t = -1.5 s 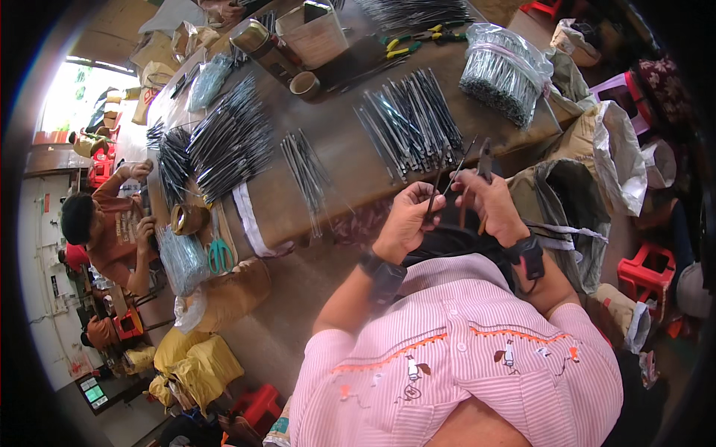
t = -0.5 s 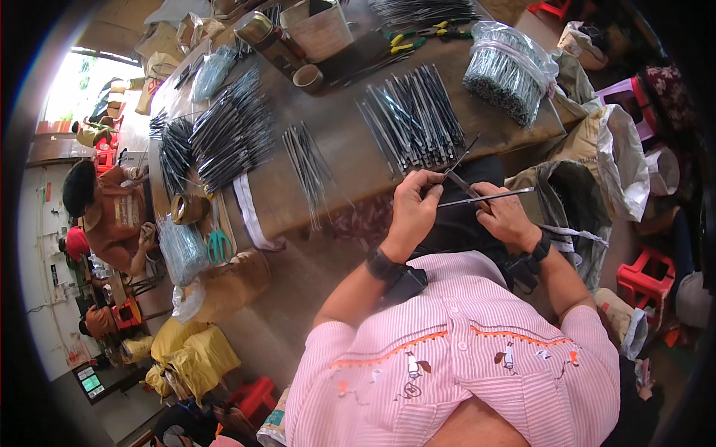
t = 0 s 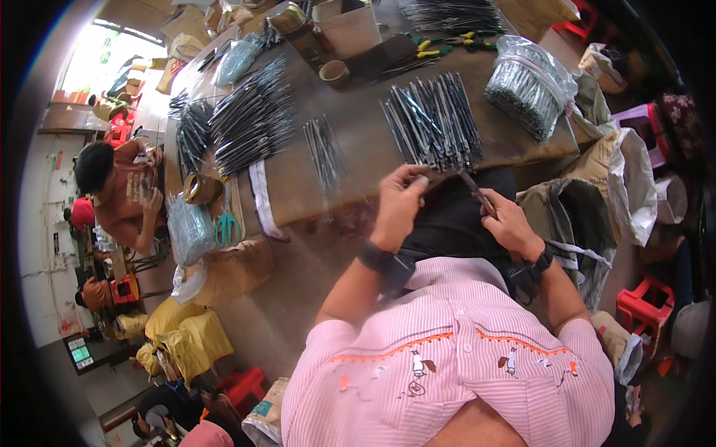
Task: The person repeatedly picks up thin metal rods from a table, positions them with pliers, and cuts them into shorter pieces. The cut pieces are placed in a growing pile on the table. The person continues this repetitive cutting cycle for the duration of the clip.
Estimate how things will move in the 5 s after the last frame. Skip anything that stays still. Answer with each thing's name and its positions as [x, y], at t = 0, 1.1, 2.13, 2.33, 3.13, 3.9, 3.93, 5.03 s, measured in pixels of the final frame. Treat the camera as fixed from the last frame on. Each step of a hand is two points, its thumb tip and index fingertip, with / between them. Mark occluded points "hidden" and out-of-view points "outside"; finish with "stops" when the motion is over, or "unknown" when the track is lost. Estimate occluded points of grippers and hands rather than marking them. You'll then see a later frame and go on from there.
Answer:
brown-handled pliers: [479, 194] [497, 199] [493, 194] [527, 184] [570, 158] [565, 144] [566, 143] [494, 186]
grooved metal rod: hidden hidden [391, 128] [393, 142] [392, 147] [422, 169] [422, 170] [433, 179]
thin metal rod: hidden hidden hidden hidden hidden [561, 131] [561, 131] [489, 179]
left hand: [425, 177]/[428, 169] [354, 190]/[341, 164] [398, 157]/[388, 154] [396, 164]/[399, 160] [397, 179]/[398, 170] [415, 203]/[418, 194] [417, 204]/[420, 194] [452, 211]/[451, 202]
right hand: [488, 216]/[481, 194] [495, 223]/[485, 207] [493, 214]/[485, 206] [524, 198]/[516, 192] [552, 152]/[557, 149] [566, 133]/[561, 131] [566, 132]/[560, 131] [470, 194]/[474, 184]

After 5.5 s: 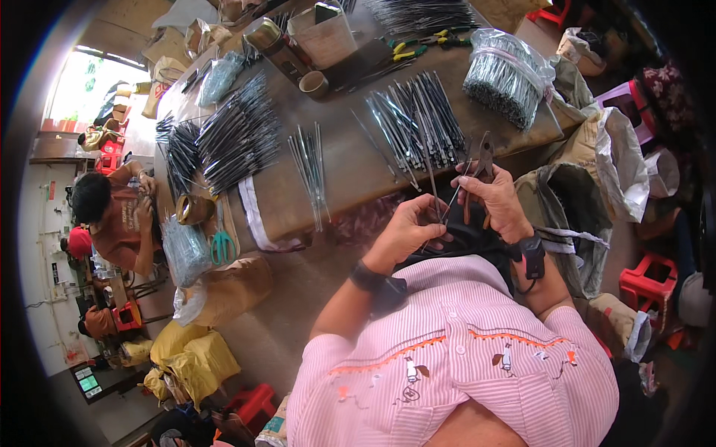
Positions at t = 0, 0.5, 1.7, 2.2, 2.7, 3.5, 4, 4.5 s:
brown-handled pliers: [483, 170] [473, 169] [470, 197] [458, 192] [454, 185] [449, 189] stops
grooved metal rod: [433, 188] [416, 195] [483, 215] [435, 175] [299, 166] hidden hidden hidden
thin metal rod: [456, 192] [453, 177] [463, 167] [448, 161] [300, 161] hidden hidden hidden
left hand: [445, 228]/[449, 212] [440, 199]/[439, 200] [439, 202]/[442, 190] [417, 204]/[409, 186] [304, 183]/[296, 184] [320, 189]/[316, 185] [315, 195]/[307, 189] [361, 178]/[350, 171]
right hand: [463, 178]/[460, 170] [453, 184]/[452, 177] [483, 214]/[476, 201] [465, 206]/[461, 197] [459, 208]/[450, 199] [456, 211]/[447, 206] stops

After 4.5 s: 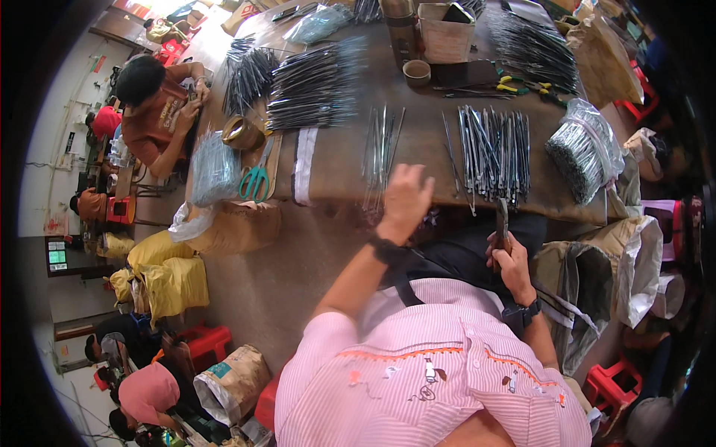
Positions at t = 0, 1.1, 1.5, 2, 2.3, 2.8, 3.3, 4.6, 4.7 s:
brown-handled pliers: [501, 229] [588, 239] [599, 217] [601, 207] [599, 218] [599, 215] [560, 218] [533, 214] [533, 214]
grooved metal rod: [451, 152] [447, 159] [456, 165] [460, 169] [457, 175] [470, 194] [481, 202] [492, 211] [493, 208]
thin metal rod: hidden hidden hidden hidden [586, 204] [589, 198] [534, 219] [503, 224] [504, 223]
left hand: [427, 179]/[419, 168] [437, 190]/[442, 182] [445, 205]/[445, 194] [448, 209]/[450, 199] [445, 215]/[448, 204] [451, 222]/[457, 212] [480, 234]/[481, 224] [490, 237]/[495, 232] [492, 234]/[496, 231]
right hand: [497, 251]/[490, 242] [588, 246]/[581, 230] [586, 207]/[586, 210] [587, 196]/[590, 198] [585, 210]/[586, 211] [596, 199]/[593, 198] [543, 217]/[545, 212] [515, 215]/[515, 211] [514, 215]/[514, 212]

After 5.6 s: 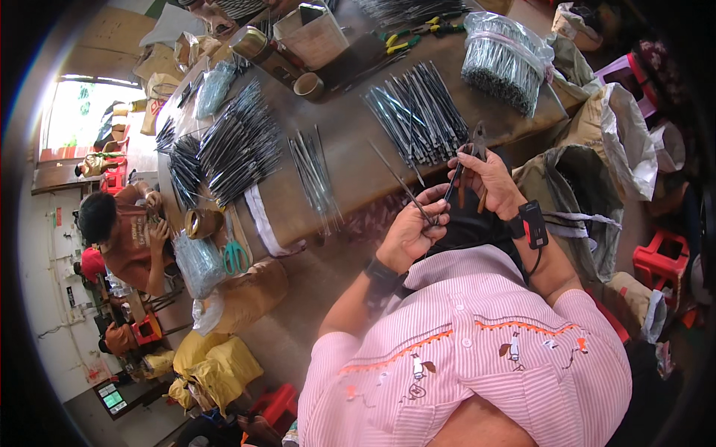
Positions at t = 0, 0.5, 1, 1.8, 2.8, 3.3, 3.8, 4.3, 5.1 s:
brown-handled pliers: [478, 154] [473, 162] [474, 159] [507, 176] [480, 193] [462, 182] [442, 179] [456, 169] [466, 178]
grooved metal rod: [401, 181] [400, 180] [408, 181] [490, 224] [497, 211] [432, 172] [411, 169] [298, 174] hidden
thin metal rod: [454, 179] [453, 183] [455, 182] [469, 170] [473, 157] [453, 146] [417, 145] [299, 168] hidden
left hand: [442, 202]/[446, 188] [442, 203]/[446, 191] [446, 204]/[449, 191] [450, 198]/[453, 189] [452, 198]/[453, 190] [418, 204]/[409, 183] [401, 206]/[392, 190] [309, 196]/[302, 197] [411, 170]/[389, 162]
right hand: [462, 154]/[460, 153] [460, 159]/[459, 161] [462, 156]/[459, 159] [507, 187]/[488, 179] [494, 208]/[490, 198] [474, 198]/[469, 186] [455, 195]/[449, 184] [467, 190]/[455, 180] [475, 200]/[461, 192]

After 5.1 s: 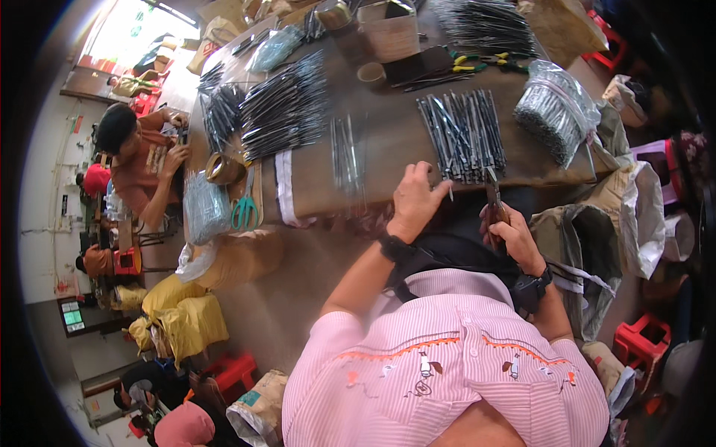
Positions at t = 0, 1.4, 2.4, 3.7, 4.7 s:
brown-handled pliers: [493, 205] [569, 186] [573, 189] [538, 184] [517, 188]
grooved metal rod: hidden [418, 147] [445, 169] [460, 192] [459, 199]
thin metal rod: hidden [575, 162] [558, 194] [502, 189] [501, 191]
left hand: [445, 182]/[427, 169] [411, 195]/[417, 182] [436, 205]/[441, 194] [470, 215]/[468, 206] [483, 213]/[476, 212]
right hand: [496, 226]/[485, 216] [577, 170]/[572, 173] [563, 184]/[560, 186] [515, 182]/[519, 171] [497, 199]/[497, 190]

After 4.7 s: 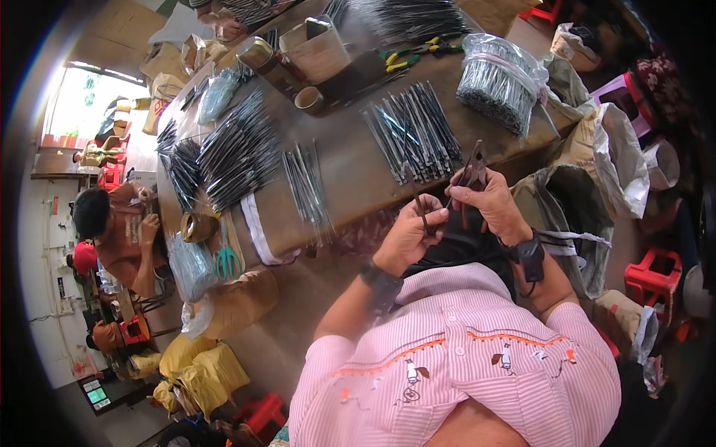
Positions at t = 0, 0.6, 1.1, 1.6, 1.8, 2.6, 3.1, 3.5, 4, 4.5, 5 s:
brown-handled pliers: [474, 174] [477, 174] [483, 173] [497, 195] [485, 202] [468, 202] [453, 188] [468, 189] [493, 192] [548, 164] [544, 141]
grooved metal rod: [418, 201] [415, 199] [426, 204] [488, 219] [491, 222] [444, 195] [301, 174] hidden hidden hidden hidden
thin metal rod: [459, 182] [454, 191] [460, 190] [468, 177] [471, 173] [450, 176] [305, 168] hidden hidden hidden hidden
left hand: [446, 209]/[439, 209] [443, 208]/[448, 199] [451, 212]/[453, 205] [449, 207]/[452, 201] [446, 206]/[449, 198] [438, 205]/[431, 192] [316, 197]/[310, 195] [369, 178]/[348, 170] [381, 166]/[375, 167] [368, 182]/[369, 180] [385, 197]/[384, 192]
right hand: [456, 191]/[454, 182] [463, 173]/[459, 168] [467, 174]/[463, 170] [496, 206]/[479, 199] [485, 237]/[468, 214] [481, 220]/[477, 210] [464, 213]/[452, 201] [477, 218]/[461, 208] [495, 218]/[483, 206] [545, 174]/[536, 161] [528, 137]/[526, 140]

